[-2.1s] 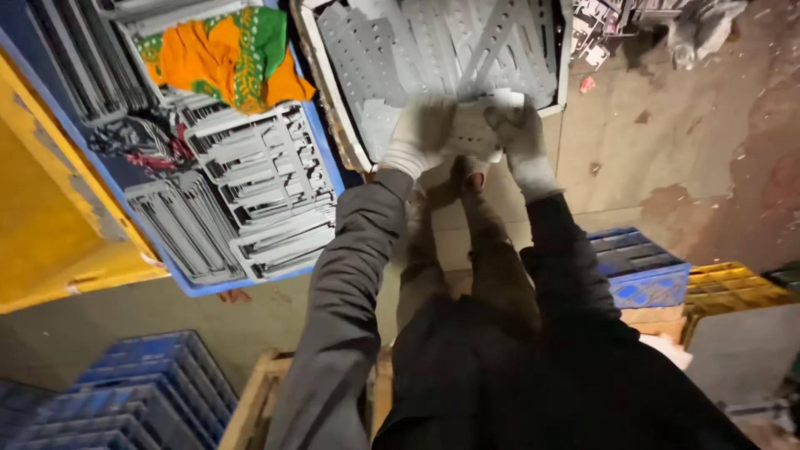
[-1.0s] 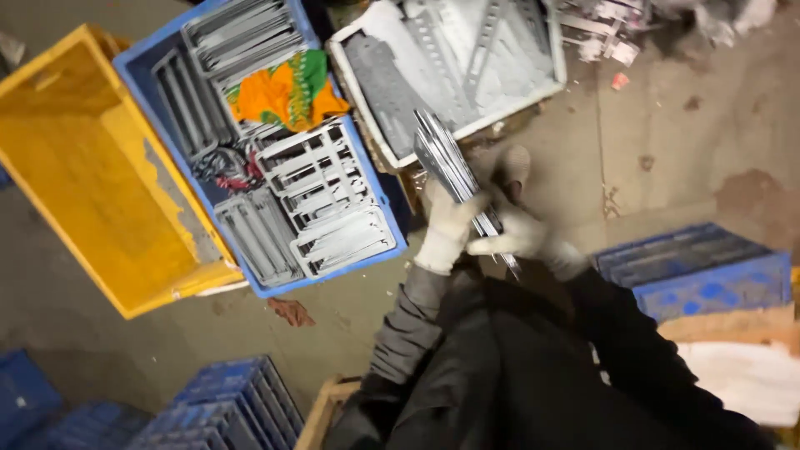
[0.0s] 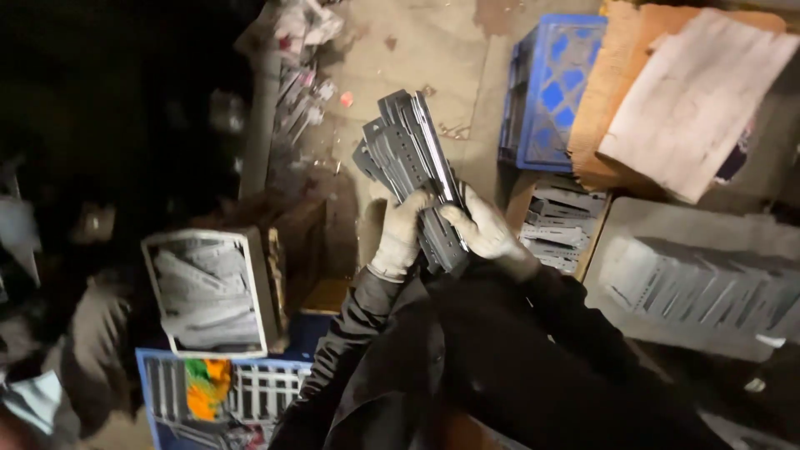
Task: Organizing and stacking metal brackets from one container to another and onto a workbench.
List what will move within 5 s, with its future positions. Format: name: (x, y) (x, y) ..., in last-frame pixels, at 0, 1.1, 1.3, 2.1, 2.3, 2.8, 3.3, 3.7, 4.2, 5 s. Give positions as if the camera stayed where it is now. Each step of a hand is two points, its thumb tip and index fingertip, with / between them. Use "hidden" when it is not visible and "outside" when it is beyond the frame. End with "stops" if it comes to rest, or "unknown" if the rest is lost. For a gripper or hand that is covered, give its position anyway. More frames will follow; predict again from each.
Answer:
stack of grey metal brackets: (415, 175) outside outside outside outside outside outside outside outside outside
left hand: (425, 195)/(432, 184) outside outside outside outside outside outside outside outside outside
right hand: (445, 211)/(443, 182) outside outside outside outside outside outside outside outside outside

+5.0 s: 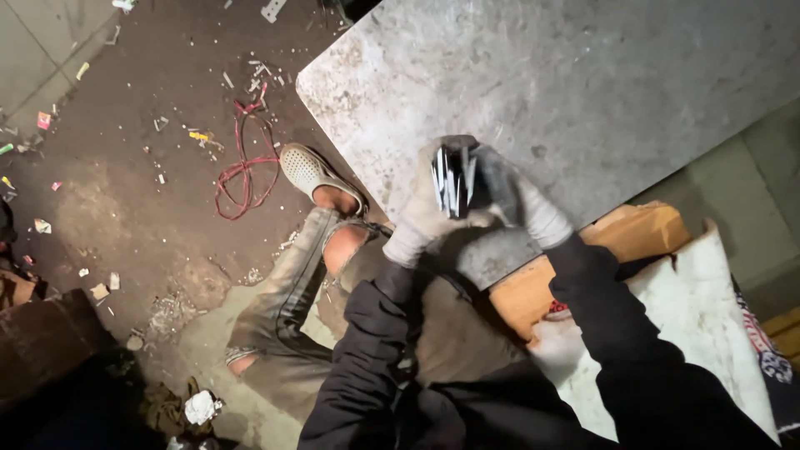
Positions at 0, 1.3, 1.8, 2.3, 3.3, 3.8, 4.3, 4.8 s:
stack of grey metal brackets: (458, 181) (450, 176) (405, 185) (421, 191) (462, 196) (449, 208) (438, 209) (452, 203)
left hand: (492, 225)/(451, 139) (463, 185)/(441, 165) (439, 189)/(417, 153) (465, 216)/(439, 178) (484, 233)/(457, 161) (468, 245)/(455, 185) (451, 236)/(428, 182) (456, 227)/(435, 178)
right hand: (477, 188)/(472, 148) (457, 213)/(447, 166) (495, 173)/(493, 156) (422, 197)/(421, 178) (442, 217)/(449, 183) (434, 214)/(432, 197) (472, 212)/(454, 177) (469, 206)/(464, 174)

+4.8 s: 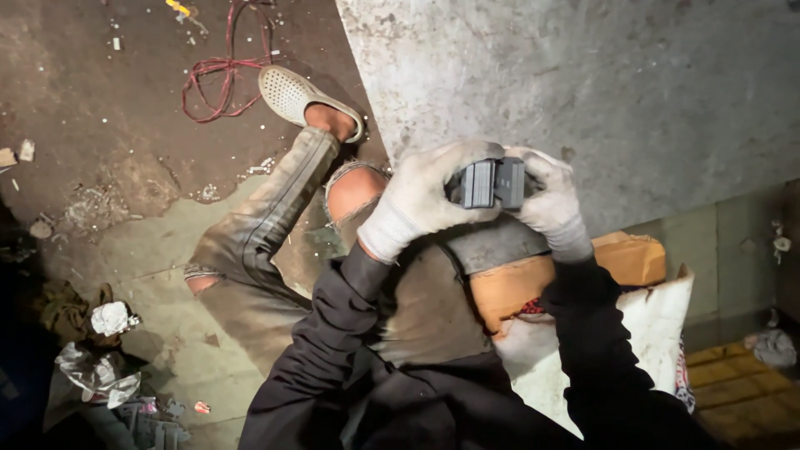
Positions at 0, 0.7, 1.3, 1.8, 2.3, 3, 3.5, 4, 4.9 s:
stack of grey metal brackets: (488, 184) (475, 184) (457, 181) (433, 180) (428, 181) (451, 177) (491, 178) (508, 192) (536, 212)
single perforated grey metal bracket: hidden hidden hidden hidden (446, 149) (465, 134) (522, 141) (542, 144) (698, 278)
left hand: (492, 211)/(493, 151) (487, 215)/(493, 154) (475, 200)/(474, 147) (454, 207)/(446, 153) (468, 217)/(437, 160) (483, 194)/(461, 156) (530, 206)/(498, 152) (526, 206)/(513, 163) (540, 217)/(536, 181)
right hand: (494, 191)/(501, 156) (502, 199)/(517, 153) (546, 195)/(572, 156) (489, 181)/(530, 144) (436, 175)/(467, 138) (453, 190)/(484, 127) (517, 171)/(524, 168) (541, 167)/(545, 154) (735, 276)/(745, 276)

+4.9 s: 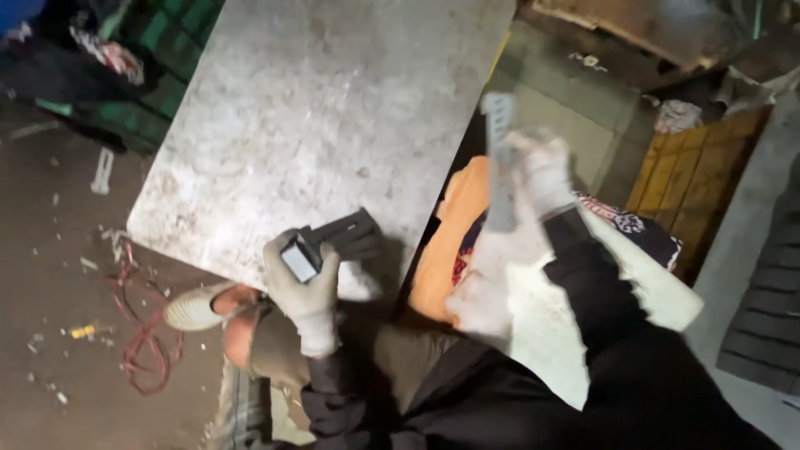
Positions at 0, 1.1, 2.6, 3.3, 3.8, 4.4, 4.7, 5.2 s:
stack of grey metal brackets: (319, 247) (322, 264) (269, 295) (271, 259) (295, 243) (317, 234) (311, 235) (311, 246)
left hand: (327, 246)/(293, 234) (355, 275)/(310, 235) (285, 299)/(243, 284) (241, 242)/(243, 258) (260, 236)/(264, 229) (262, 226)/(263, 224) (262, 225)/(261, 224) (264, 250)/(267, 235)
right hand: (512, 138)/(518, 131) (345, 262)/(325, 233) (293, 298)/(281, 272) (316, 275)/(297, 239) (319, 263)/(307, 224) (362, 270)/(348, 219) (348, 254)/(346, 218) (351, 259)/(342, 222)

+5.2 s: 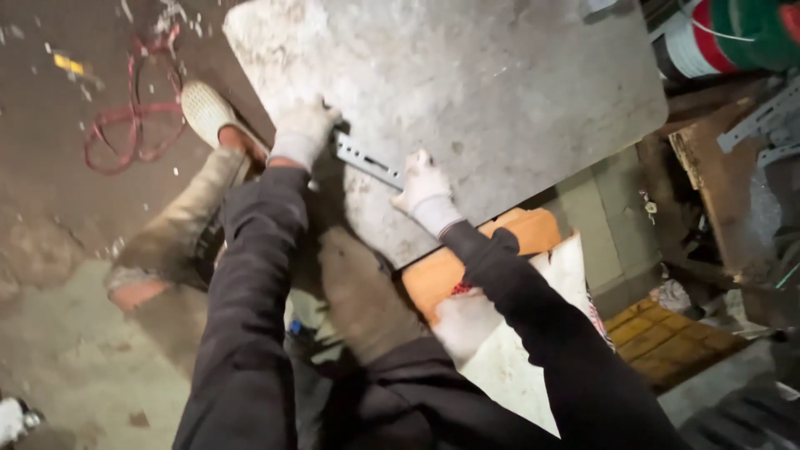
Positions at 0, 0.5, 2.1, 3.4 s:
stack of grey metal brackets: (369, 162) (353, 157) outside outside
left hand: (326, 132)/(338, 122) (336, 153)/(340, 134) (438, 116)/(416, 85) (439, 118)/(418, 87)
right hand: (394, 199)/(411, 164) (362, 183)/(375, 144) outside outside

